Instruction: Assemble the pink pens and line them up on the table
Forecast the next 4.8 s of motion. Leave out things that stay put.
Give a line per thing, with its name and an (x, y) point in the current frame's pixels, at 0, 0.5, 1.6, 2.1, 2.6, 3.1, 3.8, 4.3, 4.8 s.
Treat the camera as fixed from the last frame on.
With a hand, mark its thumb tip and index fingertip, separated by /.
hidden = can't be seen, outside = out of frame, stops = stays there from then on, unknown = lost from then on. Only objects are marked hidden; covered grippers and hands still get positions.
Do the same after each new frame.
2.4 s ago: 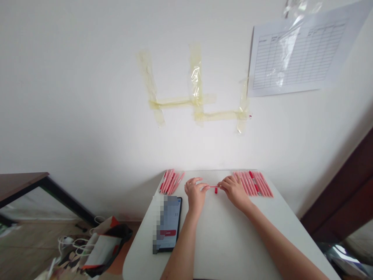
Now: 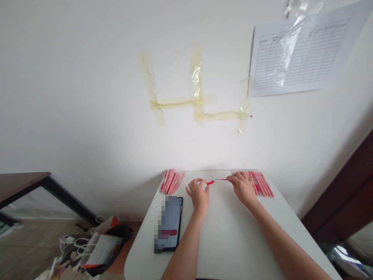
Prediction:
clear pen with red clicker: (226, 180) (225, 181) (222, 184) (221, 185) (224, 183) stops
red pen grip: (210, 183) (210, 183) (214, 185) (215, 186) (217, 182) stops
small silver pen tip: hidden hidden hidden hidden hidden (199, 188) (203, 188) (204, 185) (206, 183)
left hand: (207, 187)/(208, 184) (206, 187)/(208, 183) (210, 188)/(211, 185) (212, 188)/(213, 186) (206, 188)/(203, 180) (199, 189)/(199, 187) (203, 188)/(206, 185) (204, 187)/(207, 185) (206, 185)/(209, 181)
right hand: (230, 180)/(227, 179) (230, 180)/(226, 180) (226, 183)/(222, 182) (223, 185)/(220, 183) (225, 182)/(222, 182) stops

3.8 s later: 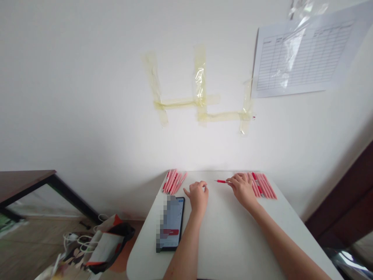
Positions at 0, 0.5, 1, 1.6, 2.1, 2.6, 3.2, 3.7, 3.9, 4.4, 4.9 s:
small silver pen tip: (205, 188) (206, 186) (208, 184) (209, 184) (210, 184) (211, 185) hidden hidden hidden hidden hidden
left hand: (204, 189)/(207, 186) (206, 188)/(209, 185) (208, 186)/(211, 182) (207, 187)/(212, 182) (208, 187)/(212, 184) stops

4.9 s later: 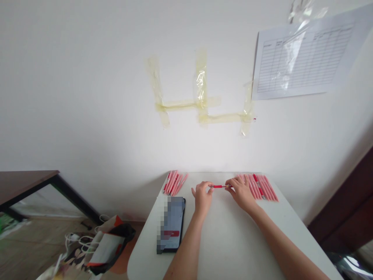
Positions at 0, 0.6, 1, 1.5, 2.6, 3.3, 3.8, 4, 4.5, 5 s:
clear pen with red clicker: (224, 187) (225, 186) (225, 187) (226, 186) (225, 182) (227, 182) (238, 185) (240, 185) stops
right hand: (227, 186)/(226, 186) (227, 186)/(226, 187) (228, 186)/(227, 188) (228, 185)/(226, 186) (231, 180)/(234, 174) (233, 179)/(233, 179) (243, 174)/(242, 177) (247, 172)/(243, 176) (248, 175)/(249, 180) (248, 174)/(248, 179)

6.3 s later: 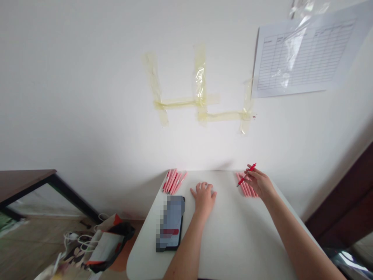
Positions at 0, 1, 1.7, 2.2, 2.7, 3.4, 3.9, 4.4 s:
clear pen with red clicker: (246, 176) (266, 179) (263, 179) (266, 185) stops
pink pen: hidden hidden hidden hidden (180, 182) (184, 179) (186, 178) (205, 182)
left hand: (214, 193)/(213, 188) (214, 193)/(213, 188) (214, 193)/(214, 187) (214, 194)/(213, 188) (215, 195)/(213, 187) (192, 183)/(190, 179) (182, 181)/(184, 178) (202, 184)/(204, 184)
right hand: (248, 171)/(249, 167) (265, 178)/(265, 178) (262, 177)/(262, 177) (242, 178)/(236, 172) (225, 190)/(220, 188) (225, 189)/(219, 189) (225, 189)/(219, 188) (226, 187)/(221, 179)

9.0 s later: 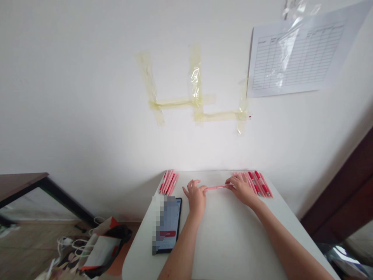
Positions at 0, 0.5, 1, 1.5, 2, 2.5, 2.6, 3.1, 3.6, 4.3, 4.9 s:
pink pen: (217, 187) (217, 187) (216, 187) (217, 187) (216, 189) (216, 188) (217, 188) (217, 189) (216, 188) (214, 185) (208, 182)
right hand: (228, 185)/(226, 186) (227, 185)/(225, 187) (227, 186)/(223, 184) (227, 186)/(222, 184) (227, 187)/(224, 189) (227, 187)/(222, 187) (227, 187)/(224, 188) (226, 189)/(222, 186) (226, 187)/(223, 187) (229, 184)/(226, 183) (232, 180)/(230, 179)

